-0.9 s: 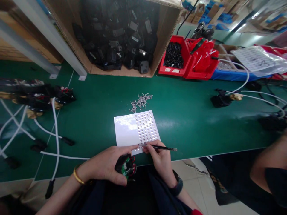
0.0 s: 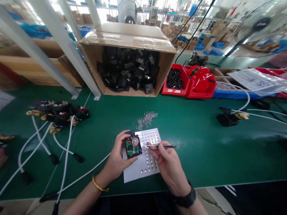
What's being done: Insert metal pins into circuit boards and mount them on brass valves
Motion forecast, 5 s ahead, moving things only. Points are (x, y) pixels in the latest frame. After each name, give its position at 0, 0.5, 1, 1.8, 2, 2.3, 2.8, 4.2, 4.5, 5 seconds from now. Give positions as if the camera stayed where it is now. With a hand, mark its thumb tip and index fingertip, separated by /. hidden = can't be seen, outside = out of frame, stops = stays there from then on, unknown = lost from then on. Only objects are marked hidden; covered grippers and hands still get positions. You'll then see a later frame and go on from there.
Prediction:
brass valve with circuit board housing and white cable: (132, 146) (133, 143) (134, 146) (134, 145) (134, 144) (133, 143) (131, 140) (138, 145) (134, 144) (132, 141)
black tweezers: (163, 146) (156, 144) (157, 147) (157, 147) (157, 147) (156, 150) (149, 82) hidden hidden (146, 141)
black plastic cover: (149, 88) (149, 88) (149, 88) (149, 88) (149, 88) (149, 88) (146, 85) (146, 143) (140, 143) (134, 144)
left hand: (137, 156)/(130, 137) (137, 155)/(130, 135) (137, 156)/(130, 139) (138, 156)/(130, 139) (137, 155)/(127, 137) (134, 152)/(133, 143) (132, 150)/(130, 139) (144, 154)/(141, 135) (142, 152)/(139, 133) (129, 133)/(131, 126)
right hand: (160, 146)/(159, 147) (149, 143)/(151, 144) (148, 144)/(149, 145) (148, 145)/(149, 145) (147, 143)/(148, 143) (147, 147)/(147, 147) (145, 89)/(152, 85) (146, 144)/(142, 133) (138, 147)/(139, 131) (133, 149)/(135, 140)

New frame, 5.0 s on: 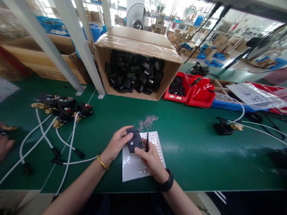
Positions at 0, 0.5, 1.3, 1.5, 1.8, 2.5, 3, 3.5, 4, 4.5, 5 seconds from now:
brass valve with circuit board housing and white cable: (135, 141) (142, 149) (143, 153) stops
black tweezers: (147, 142) (149, 147) (160, 123) (159, 136) (158, 141) (153, 146) (166, 127) (158, 113) (162, 161) (156, 166) (153, 168)
left hand: (132, 133)/(134, 127) (136, 173)/(142, 164) (143, 120)/(143, 122) (139, 123)/(141, 122) (138, 135)/(138, 135) (137, 141)/(138, 142) (136, 145)/(140, 143) (137, 122)/(135, 121) (133, 134)/(134, 136) (136, 165)/(138, 167) (137, 163)/(139, 164)
right hand: (135, 149)/(136, 140) (151, 156)/(143, 149) (157, 128)/(155, 127) (153, 139)/(152, 139) (150, 142)/(151, 142) (152, 145)/(147, 144) (160, 127)/(157, 125) (160, 117)/(160, 118) (154, 158)/(154, 158) (155, 165)/(150, 164) (154, 165)/(149, 163)

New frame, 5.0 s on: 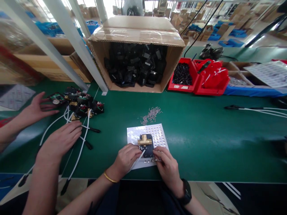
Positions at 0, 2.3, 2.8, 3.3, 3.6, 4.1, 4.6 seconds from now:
brass valve with circuit board housing and white cable: (146, 145) (219, 117) (233, 123) (246, 130) stops
black tweezers: (157, 159) hidden hidden hidden (152, 137) (180, 161) (167, 165)
brass valve with circuit board housing and white cable: (96, 108) (96, 108) (90, 107) (114, 121) (131, 139) (127, 167) (135, 181)
left hand: (141, 154)/(142, 155) (259, 154)/outside (91, 114)/(84, 100) (116, 129)/(118, 114) (130, 146)/(131, 128) (129, 183)/(135, 158) (134, 204)/(147, 164)

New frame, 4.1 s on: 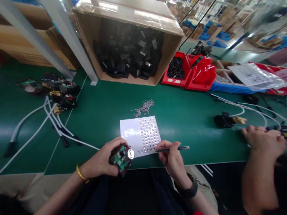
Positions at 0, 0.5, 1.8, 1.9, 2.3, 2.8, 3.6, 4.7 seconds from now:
black tweezers: (173, 149) (160, 153) (159, 131) (155, 129) (151, 127) (151, 126) (150, 124) (170, 100)
brass valve with circuit board housing and white cable: (122, 158) (131, 170) (128, 128) (130, 129) (130, 127) (130, 126) (128, 126) (128, 124)
left hand: (125, 173)/(129, 149) (128, 192)/(141, 154) (132, 139)/(124, 120) (133, 138)/(126, 121) (134, 138)/(127, 119) (134, 137)/(127, 119) (133, 134)/(124, 117) (131, 133)/(120, 115)
right hand: (173, 140)/(156, 148) (149, 150)/(147, 151) (156, 130)/(155, 132) (151, 127)/(150, 129) (145, 125)/(145, 126) (144, 124)/(143, 124) (142, 121)/(142, 122) (165, 99)/(168, 106)

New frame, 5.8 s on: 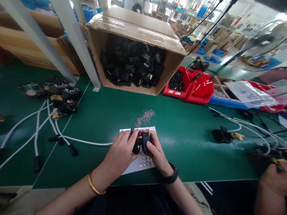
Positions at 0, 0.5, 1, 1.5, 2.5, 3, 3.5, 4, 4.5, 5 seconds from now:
black tweezers: hidden (144, 139) (144, 138) (144, 138) (155, 118) (149, 117) (149, 116) (153, 113) (160, 147) (148, 152)
brass valve with circuit board housing and white cable: (136, 142) (130, 137) (129, 136) (138, 137) (138, 149) stops
black plastic cover: (146, 143) (132, 139) (130, 137) hidden hidden hidden hidden hidden hidden hidden
left hand: (138, 151)/(139, 131) (133, 149)/(129, 128) (132, 126)/(134, 125) (132, 151)/(137, 134) (135, 119)/(136, 120) (129, 138)/(128, 138) (128, 146)/(130, 147) (126, 146)/(128, 146) (140, 135)/(139, 135) (139, 140)/(140, 143)
right hand: (148, 142)/(145, 131) (134, 142)/(136, 134) (131, 143)/(134, 139) (145, 146)/(138, 141) (153, 122)/(153, 122) (151, 122)/(151, 122) (148, 121)/(150, 120) (153, 119)/(152, 120) (152, 147)/(152, 146) (151, 152)/(145, 150)

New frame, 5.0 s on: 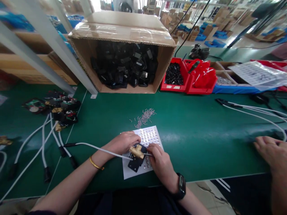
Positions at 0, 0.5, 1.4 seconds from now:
black tweezers: (149, 154) (144, 169) (153, 116)
left hand: (139, 143)/(140, 145) (135, 148)/(139, 146) (127, 128)/(128, 130)
right hand: (153, 154)/(147, 152) (143, 168)/(145, 149) (154, 122)/(154, 124)

